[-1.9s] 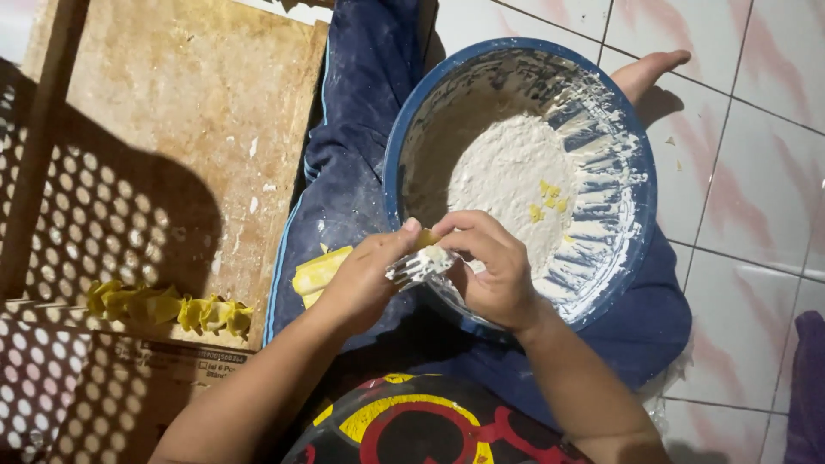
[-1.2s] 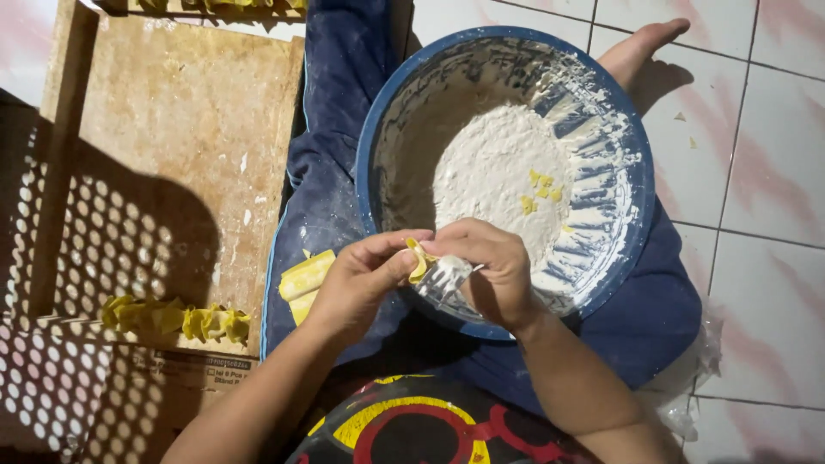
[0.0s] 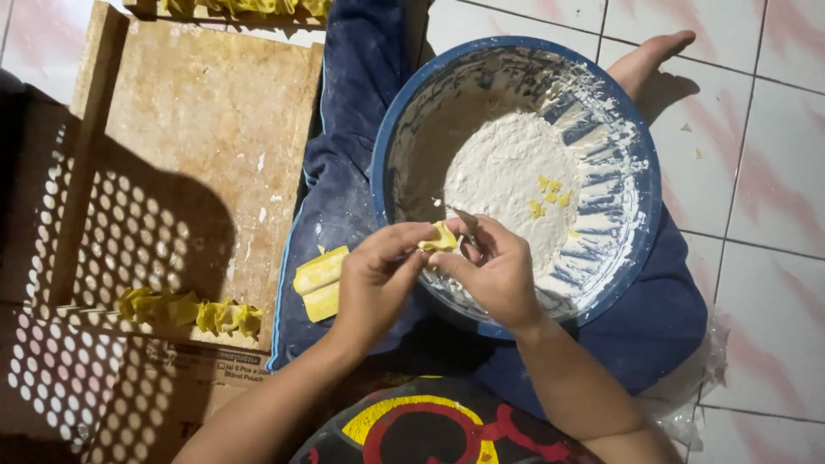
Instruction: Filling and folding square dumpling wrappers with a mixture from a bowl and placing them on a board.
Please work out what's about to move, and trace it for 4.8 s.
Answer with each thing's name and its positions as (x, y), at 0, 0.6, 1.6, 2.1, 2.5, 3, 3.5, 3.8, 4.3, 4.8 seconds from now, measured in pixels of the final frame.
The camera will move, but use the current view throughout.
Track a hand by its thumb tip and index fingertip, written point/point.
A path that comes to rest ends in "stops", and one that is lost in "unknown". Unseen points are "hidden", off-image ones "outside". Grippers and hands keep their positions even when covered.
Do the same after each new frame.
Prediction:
metal fork: (467, 229) (479, 226) (475, 222) (505, 262) (500, 272) (504, 281) (498, 257) (498, 264) (496, 269) (491, 282)
yellow dumpling wrapper: (440, 240) (317, 254) (148, 294) (115, 302) stops
yellow dumpling wrapper: hidden hidden hidden (350, 266) (355, 260) (364, 260) (378, 252) (395, 237) (392, 237) (386, 236)
left hand: (432, 255)/(435, 230) (337, 262)/(338, 235) (165, 291)/(166, 307) (371, 299)/(374, 289) (342, 271)/(345, 266) (353, 252)/(352, 239) (354, 235)/(367, 240) (368, 217)/(389, 219) (363, 225)/(384, 218) (355, 218)/(375, 228)
right hand: (429, 263)/(444, 228) (461, 242)/(456, 224) (480, 243)/(475, 231) (522, 268)/(519, 270) (519, 280)/(517, 284) (517, 285)/(510, 290) (515, 272)/(507, 264) (511, 270)/(504, 275) (510, 276)/(501, 282) (505, 288)/(496, 284)

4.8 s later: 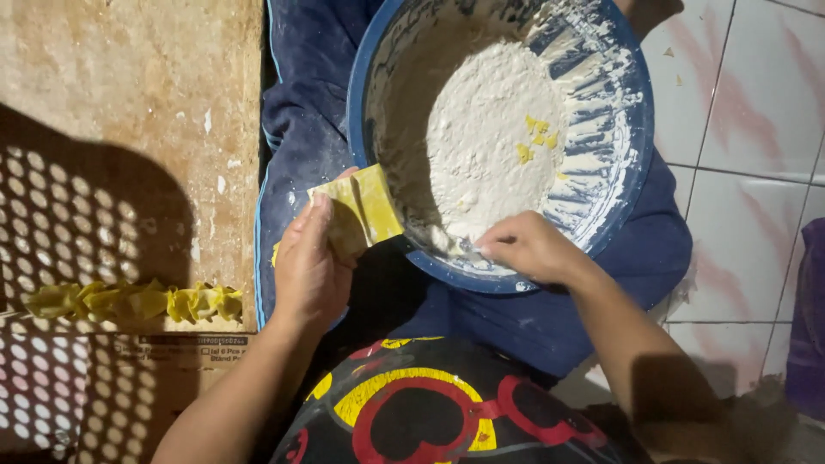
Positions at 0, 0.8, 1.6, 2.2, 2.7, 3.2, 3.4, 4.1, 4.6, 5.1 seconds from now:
metal fork: (474, 246) (471, 219) (453, 269) (481, 268) (448, 274) (461, 227) (459, 236) (450, 187) (460, 187) (516, 237)
yellow dumpling wrapper: (358, 210) (380, 197) (429, 250) (432, 269) (419, 259) (424, 254) (418, 255) (115, 252) (47, 290) hidden
left hand: (321, 193)/(345, 202) (329, 175)/(368, 156) (392, 213)/(438, 216) (414, 252)/(436, 223) (421, 254)/(426, 229) (430, 251)/(427, 222) (415, 261)/(426, 223) (128, 255)/(105, 246) (78, 309)/(74, 296) (301, 284)/(303, 278)
right hand: (489, 252)/(480, 248) (479, 236)/(471, 230) (451, 271)/(437, 246) (452, 251)/(442, 244) (436, 264)/(429, 247) (442, 241)/(441, 225) (433, 240)/(432, 226) (444, 212)/(434, 196) (455, 214)/(449, 199) (532, 240)/(525, 240)

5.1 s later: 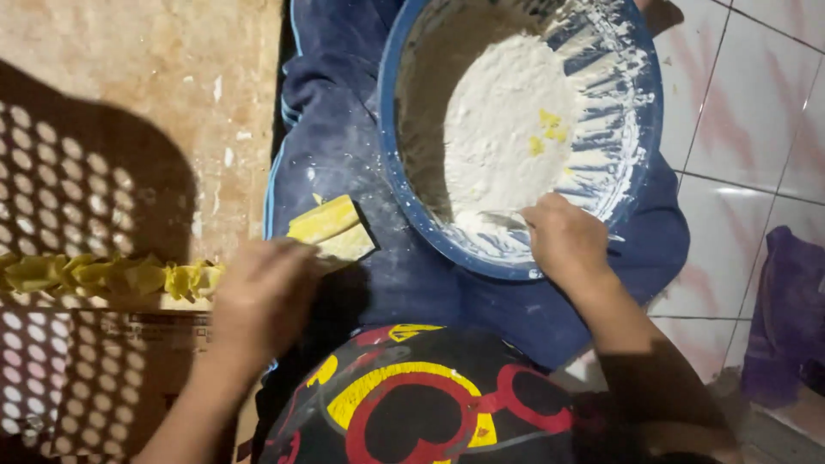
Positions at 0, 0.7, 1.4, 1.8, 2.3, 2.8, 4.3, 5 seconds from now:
metal fork: (516, 219) (509, 236) (484, 211) (443, 214) (431, 228) (452, 212) (467, 183) (479, 178)
yellow dumpling wrapper: (329, 226) (338, 222) (374, 193) (386, 193) (426, 207) (417, 222) (312, 242) outside
left hand: (303, 254)/(305, 246) (324, 237)/(329, 242) (370, 179)/(372, 179) (343, 174)/(370, 173) (390, 182)/(430, 183) (403, 216)/(424, 198) (341, 235)/(344, 198) outside
right hand: (532, 223)/(524, 222) (523, 239)/(518, 242) (496, 230)/(490, 219) (460, 229)/(457, 218) (431, 218)/(432, 211) (435, 210)/(433, 203) (450, 209)/(448, 189) (463, 199)/(458, 180)

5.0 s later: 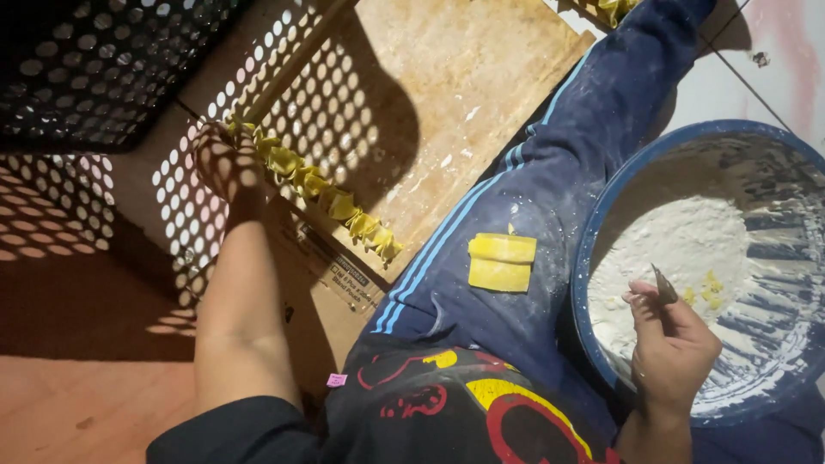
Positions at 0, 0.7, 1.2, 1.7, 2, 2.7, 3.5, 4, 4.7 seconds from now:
metal fork: (665, 291) (648, 333) (645, 352) (638, 359) (641, 327) (637, 332) (665, 332) (663, 326) (694, 333)
yellow dumpling wrapper: (240, 130) (265, 141) stops
yellow dumpling wrapper: (501, 262) (510, 256) (513, 263) (527, 250) (568, 254) (581, 234) (603, 268) (605, 264) (627, 304)
left hand: (239, 128)/(234, 128) (516, 282)/(514, 278) (521, 272)/(519, 273) (536, 229)/(540, 225) (583, 245)/(585, 235) (573, 203)/(589, 208) (593, 239)/(613, 234) (590, 225)/(609, 229) (612, 288)/(623, 282)
right hand: (637, 301)/(643, 283) (661, 353)/(655, 346) (659, 365)/(661, 367) (643, 370)/(634, 365) (651, 349)/(647, 334) (655, 354)/(643, 347) (663, 351)/(668, 337) (646, 325)/(665, 306) (671, 310)/(663, 304)

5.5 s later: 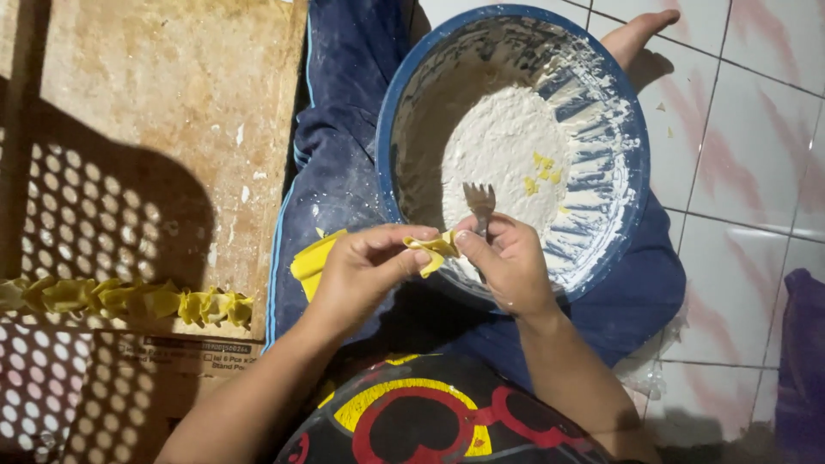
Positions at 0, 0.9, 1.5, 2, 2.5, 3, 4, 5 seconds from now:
metal fork: (482, 222) (435, 216) (448, 214) (480, 225) (467, 220) (461, 236) (479, 195) (455, 195)
yellow dumpling wrapper: (432, 249) (270, 257) (232, 280) stops
yellow dumpling wrapper: hidden (341, 259) (341, 259) (334, 251) (334, 249) (340, 247) (444, 228) (404, 173)
left hand: (430, 259)/(428, 234) (297, 259)/(290, 243) (259, 283)/(251, 276) (358, 276)/(352, 272) (359, 280)/(352, 276) (330, 258)/(328, 261) (457, 228)/(458, 219) (370, 150)/(396, 147)
right hand: (456, 234)/(452, 229) (433, 238)/(426, 228) (446, 235)/(443, 228) (493, 236)/(485, 228) (484, 233)/(476, 231) (475, 241)/(465, 242) (451, 230)/(471, 203) (471, 202)/(466, 196)

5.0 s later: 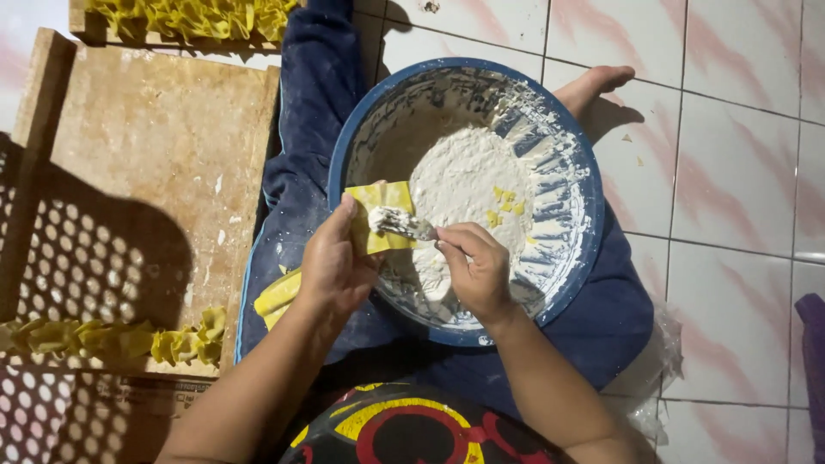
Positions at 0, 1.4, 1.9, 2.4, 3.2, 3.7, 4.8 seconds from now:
metal fork: (425, 232) (424, 250) (417, 246) (448, 236) (431, 258) (434, 249) (460, 225)
yellow dumpling wrapper: (383, 217) (364, 211) (361, 211) (373, 227) (399, 233) (401, 261) (417, 251)
left hand: (347, 197)/(371, 193) (331, 186)/(360, 180) (329, 186)/(358, 181) (348, 199)/(376, 194) (370, 206)/(393, 222) (396, 224)/(424, 227) (418, 244)/(420, 230)
right hand: (440, 238)/(435, 232) (439, 256)/(441, 266) (433, 252)/(433, 259) (462, 241)/(454, 235) (426, 263)/(419, 240) (425, 245)/(425, 243) (445, 238)/(442, 235)

